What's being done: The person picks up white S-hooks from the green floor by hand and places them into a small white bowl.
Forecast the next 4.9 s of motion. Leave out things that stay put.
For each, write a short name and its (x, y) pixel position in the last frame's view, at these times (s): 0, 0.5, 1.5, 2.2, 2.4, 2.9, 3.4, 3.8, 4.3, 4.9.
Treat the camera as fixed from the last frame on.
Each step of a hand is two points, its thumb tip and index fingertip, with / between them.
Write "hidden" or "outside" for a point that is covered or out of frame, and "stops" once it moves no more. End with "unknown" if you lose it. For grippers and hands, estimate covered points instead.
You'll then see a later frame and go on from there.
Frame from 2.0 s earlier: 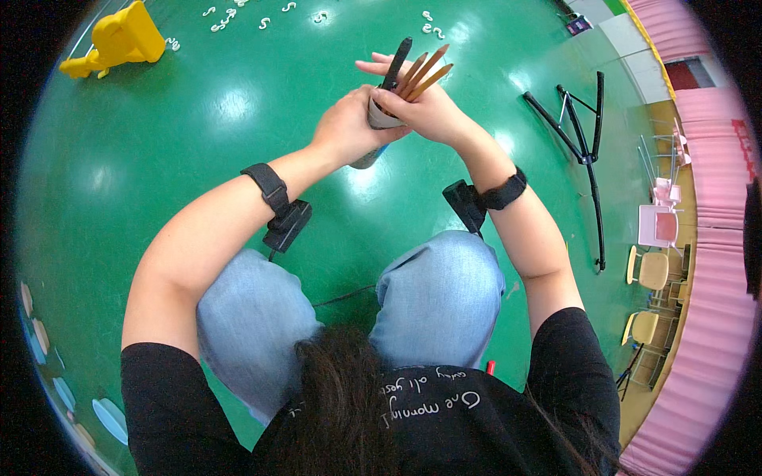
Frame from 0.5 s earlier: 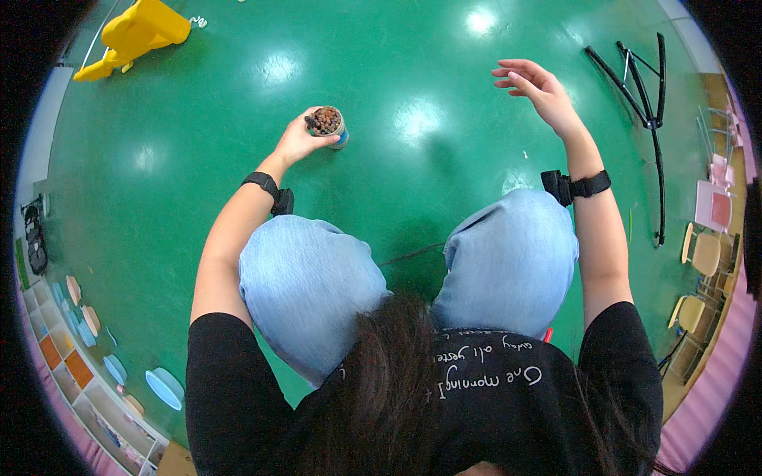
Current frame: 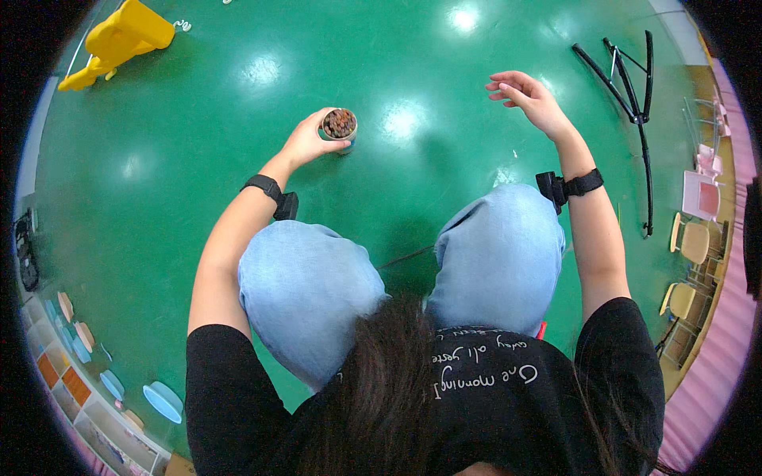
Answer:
clear cylindrical pencil container: (334, 112) (344, 97) (390, 56) (485, 91) (485, 96) (482, 102) (486, 103) (484, 104) (490, 105) (491, 105)
bunch of brown pencils with a black pen: (331, 106) (343, 91) hidden hidden hidden hidden hidden hidden hidden hidden
yellow-green pencil: hidden hidden (614, 208) (606, 207) (603, 203) (580, 126) (563, 96) (555, 97) (540, 87) (539, 92)
right hand: (502, 85)/(491, 78) (579, 135)/(576, 130) (570, 223)/(569, 223) (596, 207)/(599, 203) (596, 208)/(598, 209) (565, 123)/(558, 124) (542, 92)/(532, 91) (529, 97)/(524, 97) (520, 89)/(518, 88) (523, 94)/(520, 92)

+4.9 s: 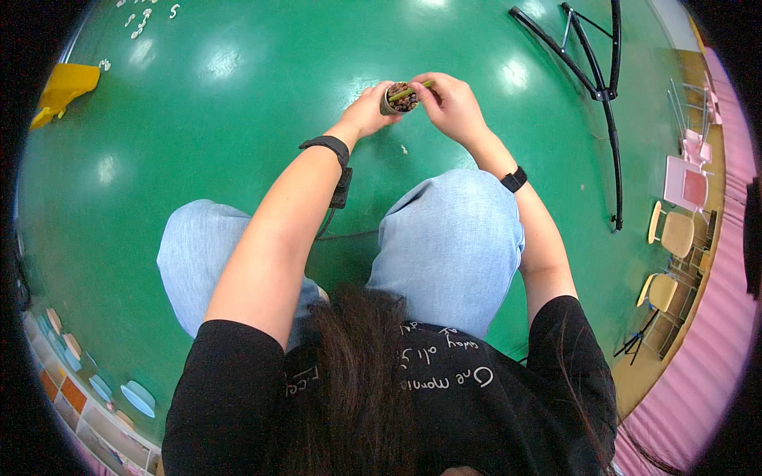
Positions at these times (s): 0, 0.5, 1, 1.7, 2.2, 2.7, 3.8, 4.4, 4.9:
clear cylindrical pencil container: (396, 100) (391, 102) (387, 100) (398, 95) (402, 101) (415, 112) hidden hidden hidden
left hand: (399, 118)/(393, 84) (397, 119)/(391, 83) (392, 119)/(379, 87) (404, 113)/(396, 80) (406, 120)/(397, 86) (415, 130)/(414, 95) unknown
right hand: (416, 88)/(414, 83) (393, 82)/(396, 78) (393, 97)/(391, 89) (469, 121)/(467, 116) (436, 172)/(436, 171) (461, 162)/(460, 160) unknown

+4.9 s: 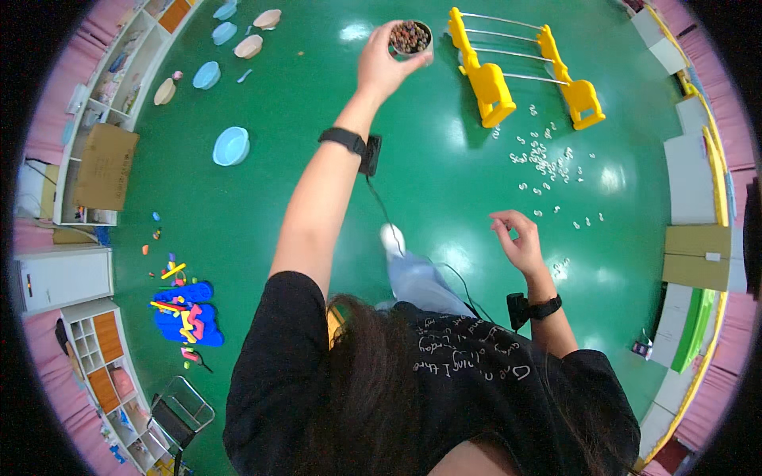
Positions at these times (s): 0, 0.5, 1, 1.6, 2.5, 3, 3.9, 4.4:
clear cylindrical pencil container: (410, 40) (350, 73) (194, 72) (157, 74) (118, 81) (99, 99) (93, 114) (96, 116)
left hand: (428, 57)/(401, 27) (361, 80)/(337, 63) (204, 73)/(187, 68) (161, 72)/(148, 79) (121, 77)/(113, 85) (103, 94)/(96, 101) (94, 110)/(92, 115) (98, 112)/(96, 117)
right hand: (498, 222)/(493, 217) (416, 155)/(412, 152) (306, 24)/(302, 24) outside (144, 40)/(142, 42) (110, 66)/(109, 67) (107, 69)/(107, 69) (104, 73)/(104, 73)

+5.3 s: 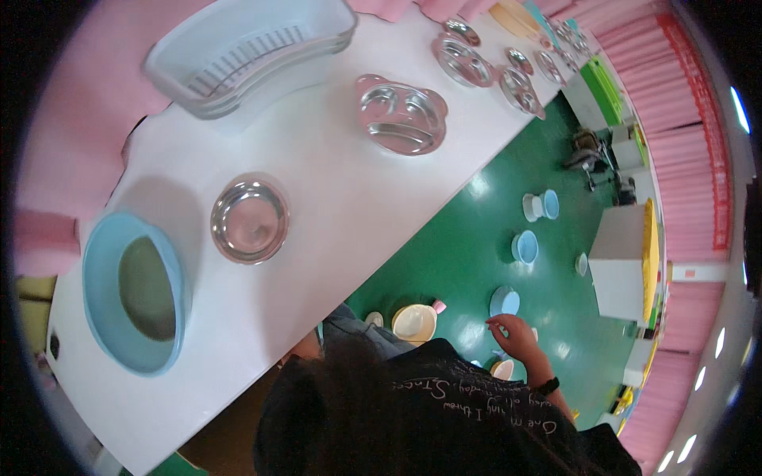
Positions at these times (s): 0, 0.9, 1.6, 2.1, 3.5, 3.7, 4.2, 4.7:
white rounded-square plastic bowl: (502, 370) (502, 370) (502, 370) (502, 370) (502, 370) (502, 370) (502, 368) (527, 394)
left hand: (293, 321)/(286, 322) (300, 280)/(300, 284) (447, 332)/(444, 329) (453, 341)/(449, 339) (528, 380)/(527, 378) (524, 367)/(523, 363) (536, 356)/(536, 354) (526, 355)/(525, 352)
right hand: (492, 328)/(490, 324) (502, 365)/(500, 361) (492, 460)/(490, 460) (487, 463)/(481, 466) (519, 423)/(516, 423) (507, 406)/(504, 406) (488, 378)/(484, 378) (513, 400)/(513, 403)

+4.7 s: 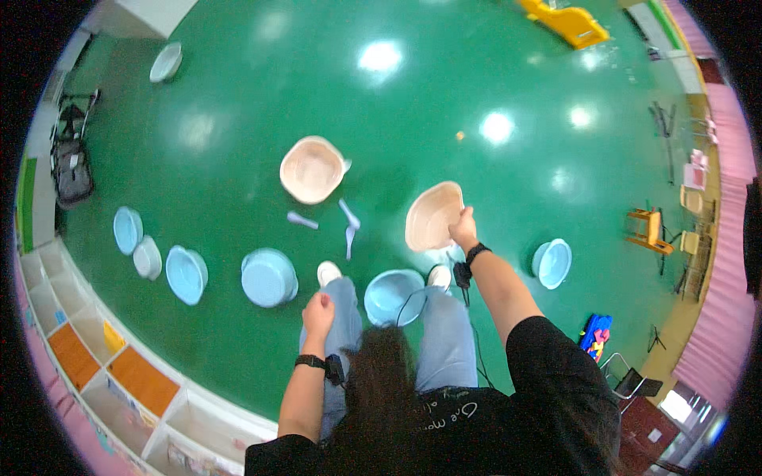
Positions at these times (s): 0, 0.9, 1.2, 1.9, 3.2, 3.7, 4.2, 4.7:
white rounded-square plastic bowl: (435, 218) (594, 276) (626, 223) (654, 190) (690, 99) (686, 88) (687, 85) (684, 75)
left hand: (328, 303)/(325, 300) (299, 170)/(306, 169) (430, 81)/(433, 81) (602, 59)/(600, 61) (650, 54)/(647, 54) (658, 57)/(657, 57) (662, 69)/(660, 70) (656, 77)/(651, 75)
right hand: (450, 225)/(460, 212) (589, 293)/(594, 288) (612, 248)/(615, 245) (640, 222)/(641, 226) (687, 120)/(687, 121) (683, 107)/(683, 108) (680, 97)/(683, 99) (682, 91)/(682, 92)

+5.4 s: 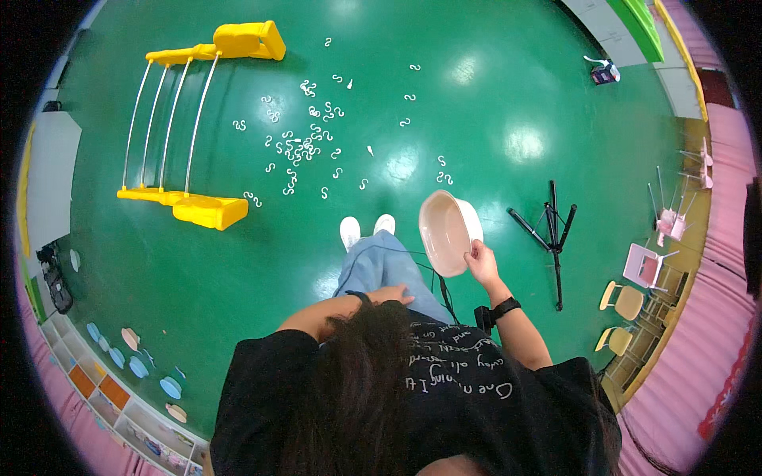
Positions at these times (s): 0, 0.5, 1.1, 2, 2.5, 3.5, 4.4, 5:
white rounded-square plastic bowl: (450, 233) (423, 233) (411, 164) (399, 168) (399, 168) (399, 168) (410, 165) (391, 162)
white S-hook: (363, 183) (363, 183) (363, 183) (359, 183) (363, 157) (364, 159) hidden hidden
white S-hook: (337, 173) (337, 173) (337, 173) (337, 173) (337, 173) (357, 162) hidden hidden
left hand: (410, 301)/(401, 292) (397, 336)/(396, 335) (320, 169)/(317, 168) (310, 171)/(311, 165) (296, 186)/(297, 179) (292, 188)/(293, 180) (306, 178)/(306, 172) (304, 177)/(305, 171)
right hand: (467, 253)/(472, 253) (454, 238)/(459, 237) (432, 180)/(439, 173) (360, 183)/(362, 176) (366, 150)/(369, 141) (361, 157)/(362, 151) (435, 168)/(437, 169) (444, 175)/(453, 169)

